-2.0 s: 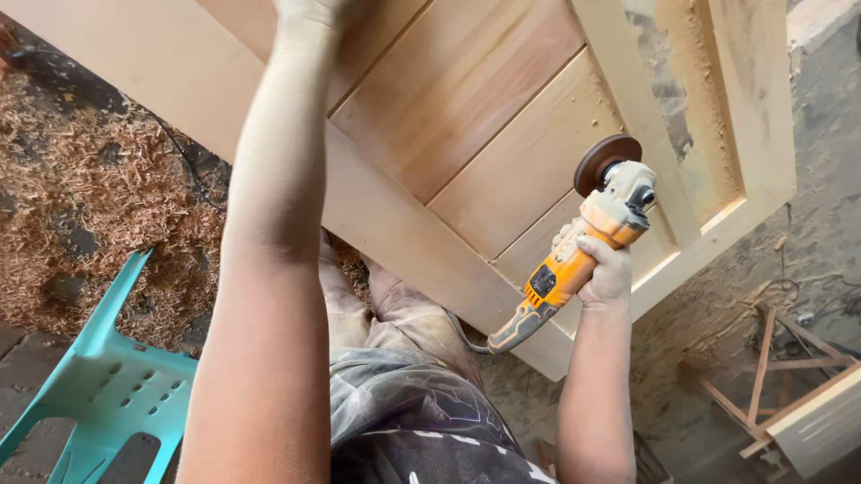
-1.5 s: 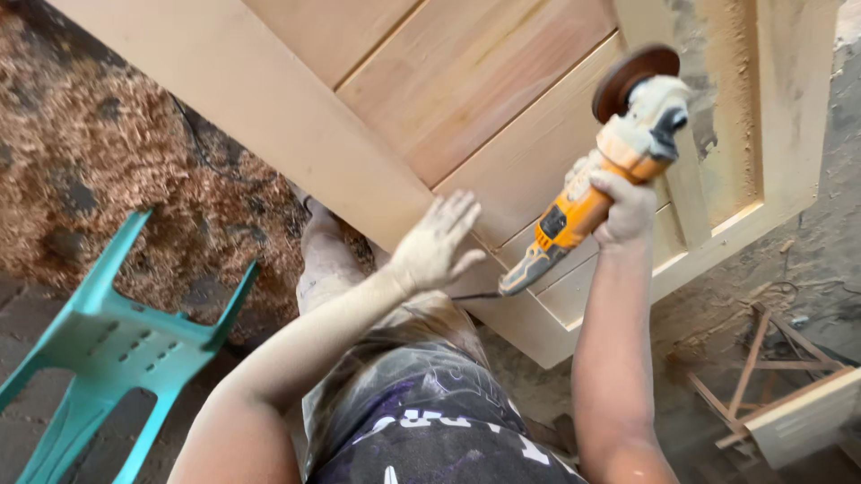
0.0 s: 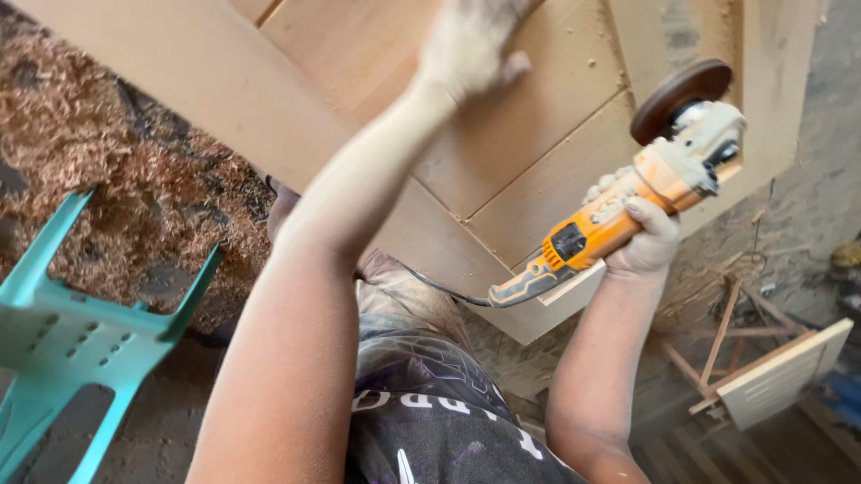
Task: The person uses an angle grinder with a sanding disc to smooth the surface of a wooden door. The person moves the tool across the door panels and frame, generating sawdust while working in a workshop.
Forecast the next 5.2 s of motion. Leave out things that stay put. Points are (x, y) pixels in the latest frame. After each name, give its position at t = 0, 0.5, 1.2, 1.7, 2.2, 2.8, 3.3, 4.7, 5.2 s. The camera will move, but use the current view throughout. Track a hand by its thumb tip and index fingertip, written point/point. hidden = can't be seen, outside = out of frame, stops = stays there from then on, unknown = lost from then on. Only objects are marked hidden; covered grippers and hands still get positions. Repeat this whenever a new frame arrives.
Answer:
orange angle grinder with sanding disc: (635, 202) (600, 164) (597, 265) (426, 171) (495, 148) (453, 183) (533, 75) (513, 29) (557, 92)
right hand: (631, 208)/(623, 174) (588, 177)/(593, 127) (592, 264)/(586, 238) (406, 199)/(409, 171) (457, 185)/(468, 148) (438, 212)/(444, 174) (511, 105)/(518, 70) (486, 23)/(490, 6) (532, 113)/(534, 85)

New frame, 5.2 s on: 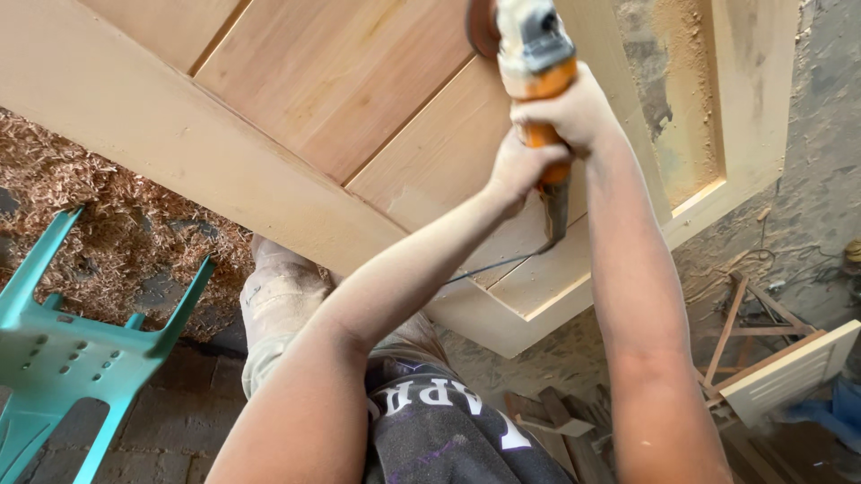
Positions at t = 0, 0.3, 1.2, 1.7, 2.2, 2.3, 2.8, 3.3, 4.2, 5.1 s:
orange angle grinder with sanding disc: (541, 89) (521, 119) (467, 204) (545, 210) (572, 249) (570, 258) (587, 280) (645, 285) outside (689, 214)
left hand: (568, 149)/(556, 124) (545, 179)/(534, 157) (503, 242)/(499, 222) (542, 259)/(531, 224) (544, 296)/(523, 255) (541, 297)/(519, 261) (559, 303)/(547, 285) (621, 288)/(613, 289) (577, 333)/(571, 321) (532, 357)/(525, 344)
right hand: (516, 111)/(517, 82) (496, 149)/(500, 123) (447, 236)/(451, 205) (529, 216)/(532, 184) (561, 266)/(570, 235) (555, 273)/(561, 242) (574, 299)/(581, 281) (642, 303)/(650, 291) outside (680, 227)/(663, 203)

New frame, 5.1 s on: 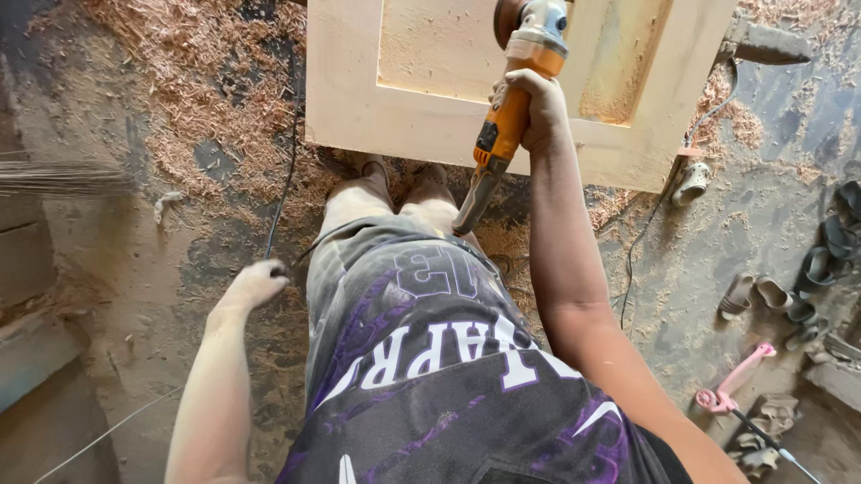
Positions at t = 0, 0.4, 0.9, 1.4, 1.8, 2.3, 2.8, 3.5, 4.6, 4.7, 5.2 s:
orange angle grinder with sanding disc: (522, 83) (500, 123) (497, 136) (567, 128) (545, 108) (485, 86) (465, 149) (480, 77) (538, 169) (547, 168) (526, 169)
left hand: (283, 276)/(286, 269) (470, 178)/(476, 177) (480, 160)/(492, 173) (548, 151)/(551, 173) (531, 129)/(532, 160) (471, 113)/(483, 142) (452, 172)/(467, 192) (465, 109)/(485, 133) (525, 190)/(530, 204) (534, 189)/(537, 202) (517, 189)/(522, 204)
right hand: (513, 77)/(510, 70) (482, 128)/(488, 124) (482, 140)/(488, 134) (552, 127)/(556, 124) (528, 107)/(532, 104) (466, 89)/(473, 90) (446, 150)/(455, 145) (460, 85)/(469, 86) (520, 171)/(526, 162) (529, 172)/(535, 162) (509, 171)/(515, 161)

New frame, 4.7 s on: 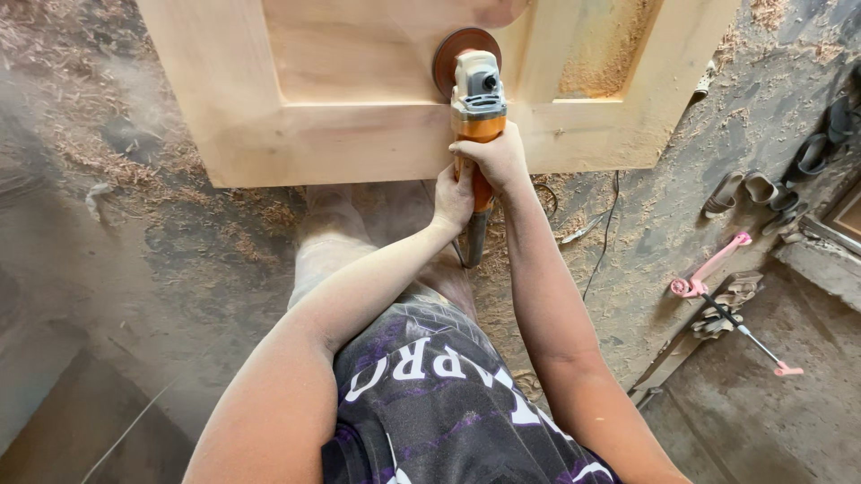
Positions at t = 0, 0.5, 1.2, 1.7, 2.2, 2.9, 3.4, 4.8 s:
orange angle grinder with sanding disc: (480, 132) (454, 135) (378, 129) (436, 129) (407, 130) (420, 125) (500, 126) (481, 116)
left hand: (466, 160)/(474, 165) (445, 162)/(458, 170) (371, 159)/(399, 171) (426, 160)/(437, 176) (397, 156)/(414, 172) (406, 153)/(424, 169) (482, 149)/(479, 171) (458, 135)/(458, 158)
right hand: (454, 147)/(462, 130) (428, 149)/(436, 131) (350, 150)/(360, 132) (408, 147)/(416, 132) (378, 145)/(388, 128) (392, 138)/(403, 123) (477, 131)/(486, 119) (467, 115)/(474, 109)

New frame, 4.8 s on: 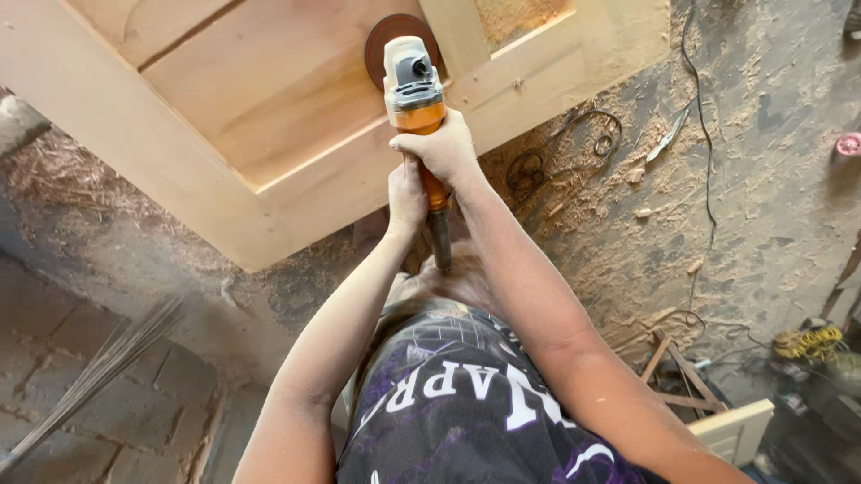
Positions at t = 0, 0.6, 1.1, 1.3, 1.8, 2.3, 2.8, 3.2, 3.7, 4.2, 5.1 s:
orange angle grinder with sanding disc: (421, 124) (388, 99) (398, 113) (353, 128) (414, 67) (369, 75) (357, 84) (348, 89) (332, 173) (374, 199) (479, 170)
left hand: (407, 153)/(433, 164) (377, 136)/(416, 153) (391, 149)/(422, 160) (350, 164)/(390, 165) (414, 109)/(446, 119) (367, 114)/(406, 127) (370, 119)/(404, 122) (355, 125)/(393, 136) (339, 203)/(371, 191) (388, 219)/(410, 210) (480, 195)/(492, 196)
right hand: (396, 139)/(407, 124) (367, 120)/(376, 100) (374, 136)/(383, 120) (330, 158)/(340, 135) (387, 100)/(396, 83) (341, 103)/(352, 88) (332, 115)/(342, 95) (321, 120)/(329, 108) (311, 201)/(317, 181) (355, 230)/(362, 202) (454, 199)/(457, 179)

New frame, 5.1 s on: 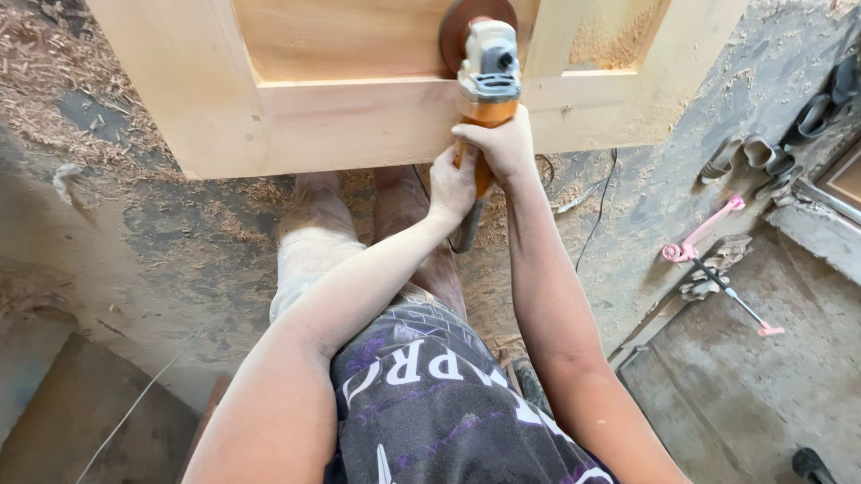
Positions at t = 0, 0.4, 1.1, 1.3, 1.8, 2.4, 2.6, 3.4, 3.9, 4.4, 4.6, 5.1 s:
orange angle grinder with sanding disc: (486, 116) (396, 110) (493, 81) (499, 15) (510, 77) (445, 73) (396, 72) (480, 19) outside outside outside outside
left hand: (473, 143)/(472, 156) (392, 140)/(418, 150) (478, 111)/(485, 131) (474, 58)/(483, 94) (493, 105)/(495, 128) (428, 108)/(447, 122) (385, 106)/(412, 124) (463, 61)/(468, 92) (380, 49)/(413, 72) (495, 6)/(506, 45) (521, 5)/(529, 45) outside/(451, 26)
right hand: (456, 131)/(466, 111) (381, 130)/(395, 101) (468, 92)/(480, 71) (472, 30)/(485, 17) (484, 85)/(493, 67) (415, 95)/(426, 70) (369, 92)/(383, 68) (448, 31)/(455, 23) (374, 20)/(390, 3) outside outside outside

